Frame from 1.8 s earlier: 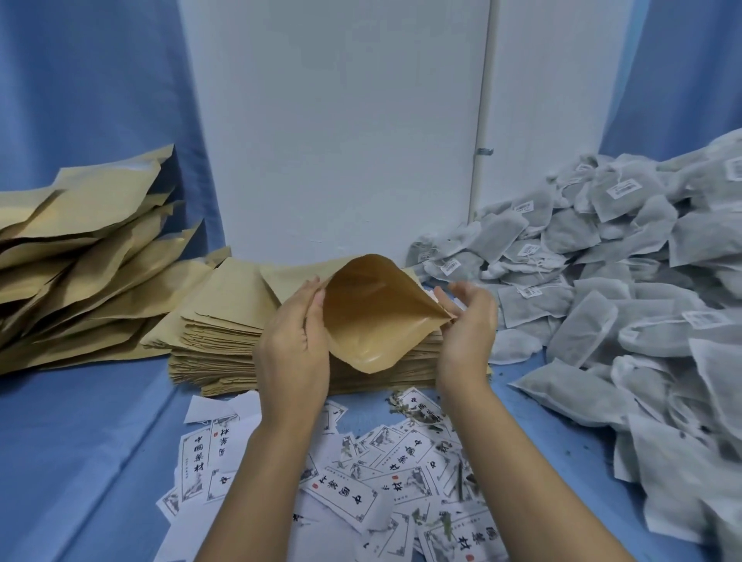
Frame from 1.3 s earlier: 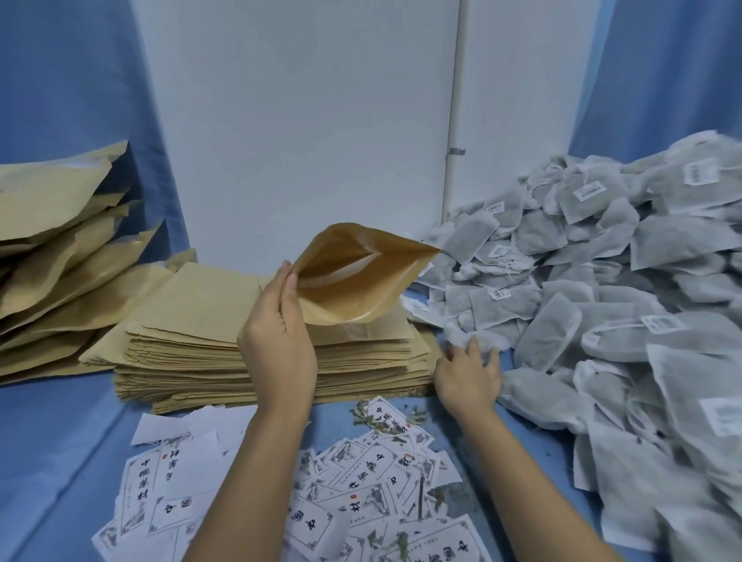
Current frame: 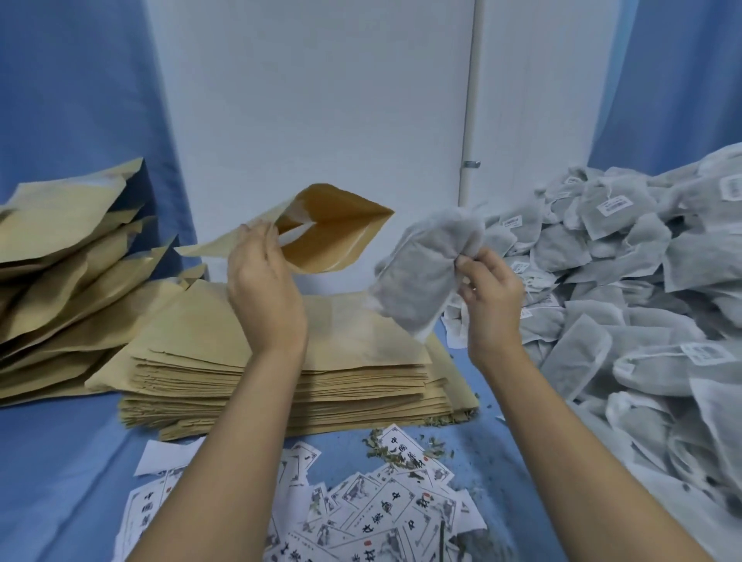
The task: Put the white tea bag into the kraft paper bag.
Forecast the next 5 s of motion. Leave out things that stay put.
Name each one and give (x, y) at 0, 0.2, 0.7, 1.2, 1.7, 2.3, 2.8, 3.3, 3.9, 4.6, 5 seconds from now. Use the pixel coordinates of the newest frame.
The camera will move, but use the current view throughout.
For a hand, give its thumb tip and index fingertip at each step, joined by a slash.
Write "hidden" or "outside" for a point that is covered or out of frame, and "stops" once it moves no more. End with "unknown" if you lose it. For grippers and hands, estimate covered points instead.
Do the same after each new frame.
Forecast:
kraft paper bag: (311, 229) (328, 264) (342, 300) (361, 290) (369, 306) (431, 297) (458, 306) (461, 309) (443, 292) (394, 302) (375, 305)
white tea bag: (425, 269) (407, 244) (381, 246) (358, 305) (387, 300) (428, 292) (457, 300) (463, 299) (441, 289) hidden hidden
white tea bag: (589, 424) (589, 424) (589, 424) (589, 424) (589, 424) (595, 431) (571, 378) (556, 350) (518, 349) (450, 298) (431, 326)
left hand: (272, 236)/(266, 225) (303, 257)/(305, 246) (329, 280)/(342, 282) (328, 292)/(341, 286) (354, 319)/(352, 302) (384, 300)/(378, 284) (408, 305)/(405, 289) (412, 308)/(409, 293) (383, 291)/(386, 279) (397, 311)/(392, 296) (371, 308)/(369, 297)
right hand: (455, 259)/(451, 259) (438, 242)/(433, 234) (420, 236)/(411, 215) (375, 323)/(371, 326) (359, 313)/(352, 322) (487, 390)/(503, 381) (493, 382)/(477, 336) (534, 355)/(566, 307) (528, 374)/(537, 343) (479, 325)/(455, 297) (454, 351)/(426, 320)

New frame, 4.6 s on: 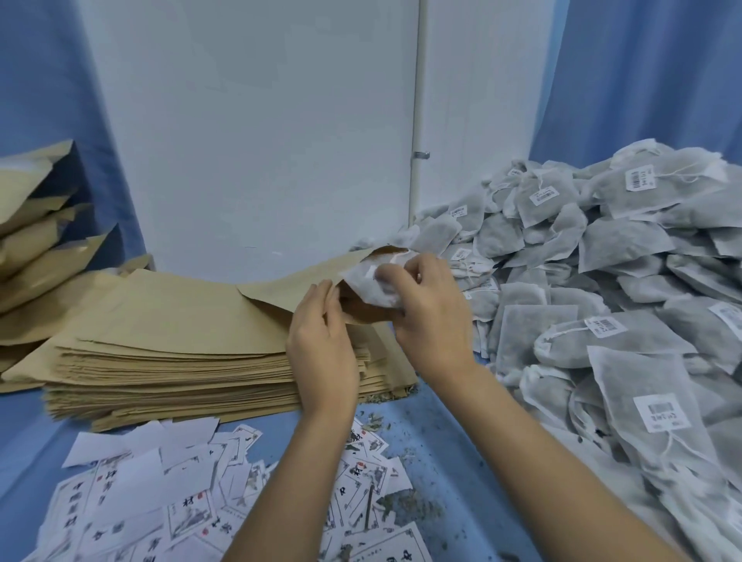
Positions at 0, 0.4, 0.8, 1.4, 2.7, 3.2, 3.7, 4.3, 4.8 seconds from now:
kraft paper bag: (330, 285) (312, 289) (328, 297) (346, 293) (361, 294) (332, 285) (312, 292) (348, 298) (346, 297)
white tea bag: (378, 279) (361, 306) (351, 320) hidden hidden hidden hidden hidden hidden
white tea bag: (533, 336) (533, 336) (533, 336) (533, 336) (414, 275) (347, 296) (300, 309) (345, 294) (336, 293)
white paper label: hidden hidden hidden (482, 383) (482, 383) (482, 383) (482, 383) (466, 373) (455, 367)
left hand: (331, 293)/(330, 280) (307, 291)/(307, 281) (330, 311)/(328, 295) (336, 309)/(335, 291) (332, 280)/(339, 273) (326, 294)/(335, 283) (293, 299)/(311, 290) (319, 292)/(326, 283) (300, 285)/(313, 279)
right hand: (412, 305)/(388, 280) (389, 330)/(362, 302) (364, 321)/(357, 318) (358, 304)/(358, 306) (435, 281)/(437, 268) (363, 283)/(375, 280) (331, 294)/(326, 288) (450, 384)/(474, 378) (463, 388)/(456, 393)

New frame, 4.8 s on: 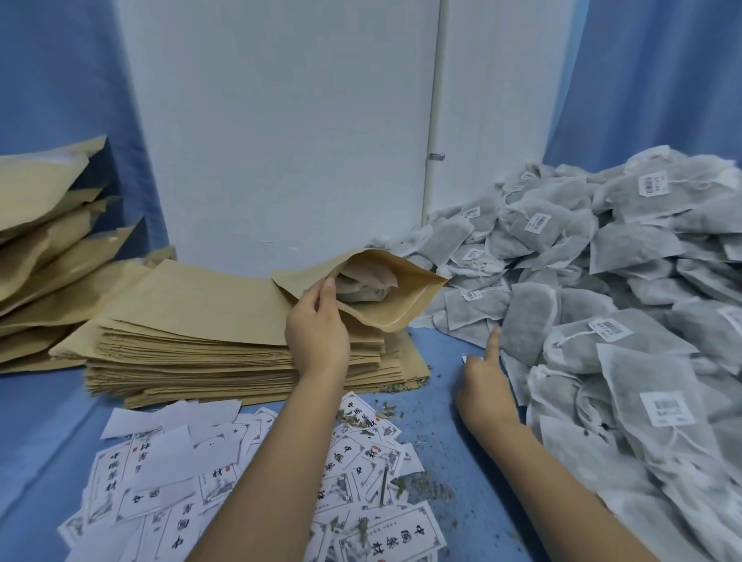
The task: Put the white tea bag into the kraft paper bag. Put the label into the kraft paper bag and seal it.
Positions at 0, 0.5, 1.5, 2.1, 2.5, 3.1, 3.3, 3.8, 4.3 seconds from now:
kraft paper bag: (365, 290) (366, 291) (299, 301) (284, 306) (297, 317) stops
white tea bag: (366, 280) (368, 281) (283, 307) hidden hidden hidden hidden hidden hidden
left hand: (323, 277)/(334, 272) (326, 280)/(335, 275) (266, 306)/(282, 294) (242, 319)/(254, 316) (273, 336)/(261, 334) (279, 356)/(276, 374) (248, 343)/(247, 353) (271, 334)/(290, 336) (259, 350)/(283, 347)
right hand: (473, 382)/(467, 385) (480, 384)/(477, 394) (325, 299)/(317, 295) (273, 316)/(272, 340) (263, 326)/(251, 374) (286, 350)/(279, 365) (288, 318)/(287, 363) (325, 324)/(325, 320) (326, 324)/(325, 336)

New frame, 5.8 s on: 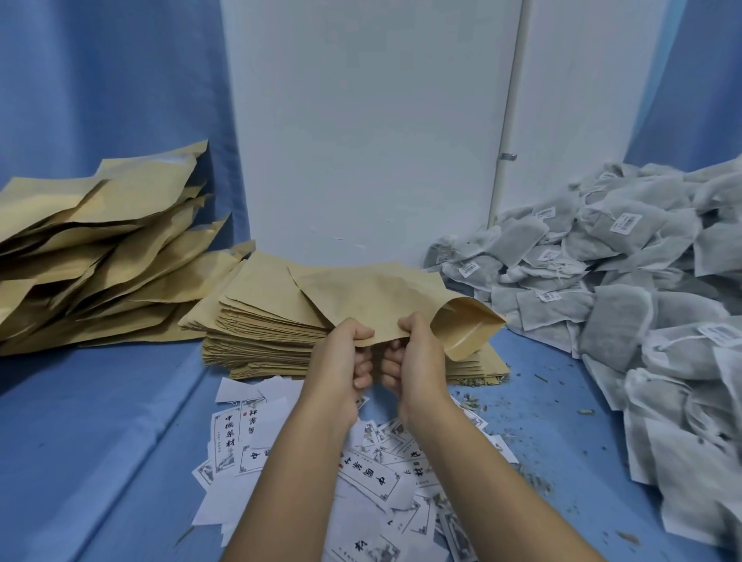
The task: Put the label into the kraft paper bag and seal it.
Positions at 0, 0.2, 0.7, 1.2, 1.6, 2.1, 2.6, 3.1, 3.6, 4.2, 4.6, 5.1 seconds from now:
kraft paper bag: (388, 304) (389, 304) (391, 301) (379, 302) (363, 302) (341, 302) (310, 303) (294, 297) (299, 295) (343, 301) (359, 305) (362, 303)
left hand: (370, 335)/(365, 340) (369, 335)/(363, 336) (352, 326)/(350, 336) (372, 329)/(383, 347) (355, 325)/(359, 343) (356, 329)/(356, 341) (368, 335)/(369, 350) (353, 336)/(349, 344) (347, 333)/(355, 348) (352, 331)/(358, 352) (361, 340)/(364, 355) (330, 330)/(333, 345)
right hand: (395, 327)/(401, 342) (403, 327)/(409, 339) (405, 327)/(403, 338) (384, 331)/(389, 346) (389, 328)/(396, 343) (378, 335)/(395, 347) (373, 341)/(381, 351) (367, 340)/(381, 354) (354, 336)/(365, 359) (383, 329)/(392, 352) (375, 339)/(386, 353) (387, 332)/(399, 348)

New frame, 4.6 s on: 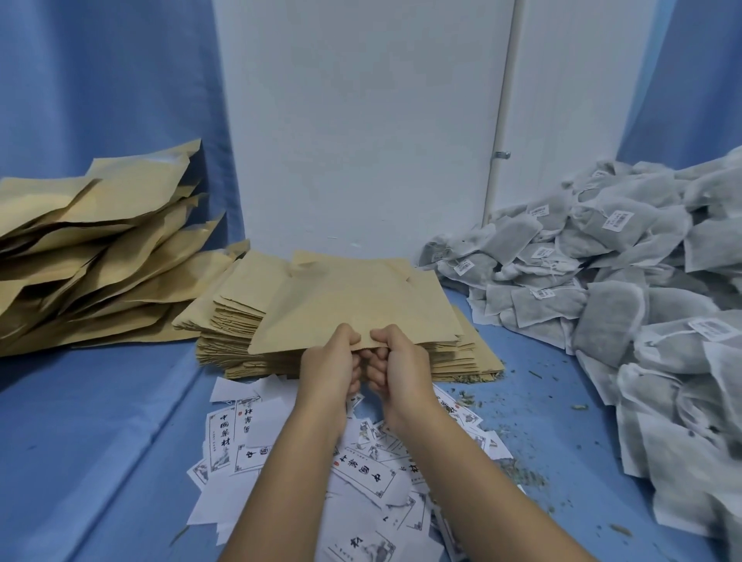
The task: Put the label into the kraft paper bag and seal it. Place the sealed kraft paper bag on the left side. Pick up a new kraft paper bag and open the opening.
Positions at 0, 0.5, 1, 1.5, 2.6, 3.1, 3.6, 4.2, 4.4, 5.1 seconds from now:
kraft paper bag: (354, 304) (356, 301) (360, 300) (312, 294) (116, 179) (117, 195) stops
kraft paper bag: (255, 284) (255, 284) (255, 284) (255, 284) (255, 284) (255, 284) (338, 278) (325, 290) (327, 297) (347, 282)
left hand: (356, 338)/(359, 353) (325, 329)/(328, 344) (296, 317)/(302, 327) (301, 316)/(294, 294) (84, 194)/(92, 191) (180, 225)/(183, 213) (344, 323)/(353, 308) (203, 308)/(243, 297) (248, 300)/(255, 302) (380, 319)/(382, 307)
right hand: (370, 337)/(381, 351) (381, 330)/(394, 346) (380, 329)/(393, 346) (368, 339)/(373, 333) (140, 189)/(151, 188) (253, 252)/(245, 243) (358, 323)/(356, 313) (408, 320)/(397, 327) (423, 329)/(399, 324) (390, 312)/(396, 306)

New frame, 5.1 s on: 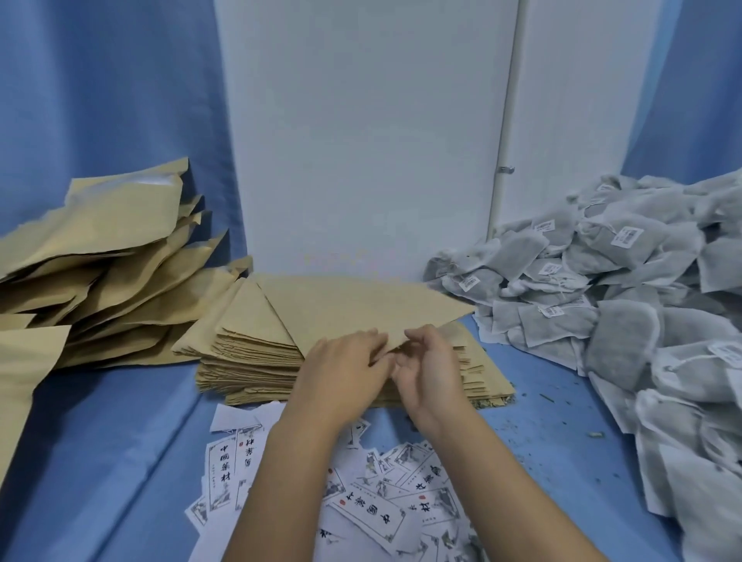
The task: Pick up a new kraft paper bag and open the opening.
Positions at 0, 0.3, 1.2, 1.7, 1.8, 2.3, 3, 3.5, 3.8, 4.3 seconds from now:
kraft paper bag: (354, 311) (352, 314) (363, 316) (402, 311) (426, 268) (367, 307) (402, 328) (437, 295) (453, 285) (446, 286)
left hand: (387, 345)/(388, 331) (384, 350)/(390, 342) (388, 336)/(387, 334) (338, 352)/(345, 309) (374, 336)/(382, 310) (347, 357)/(354, 333) (394, 329)/(398, 312) (408, 284)/(403, 267) (427, 273)/(421, 260) (419, 275)/(417, 268)
right hand: (397, 336)/(404, 331) (398, 355)/(397, 339) (402, 359)/(411, 354) (409, 341)/(410, 327) (389, 337)/(387, 301) (449, 348)/(411, 293) (468, 316)/(455, 304) (534, 339)/(525, 335) (518, 352)/(526, 339) (525, 331)/(525, 313)

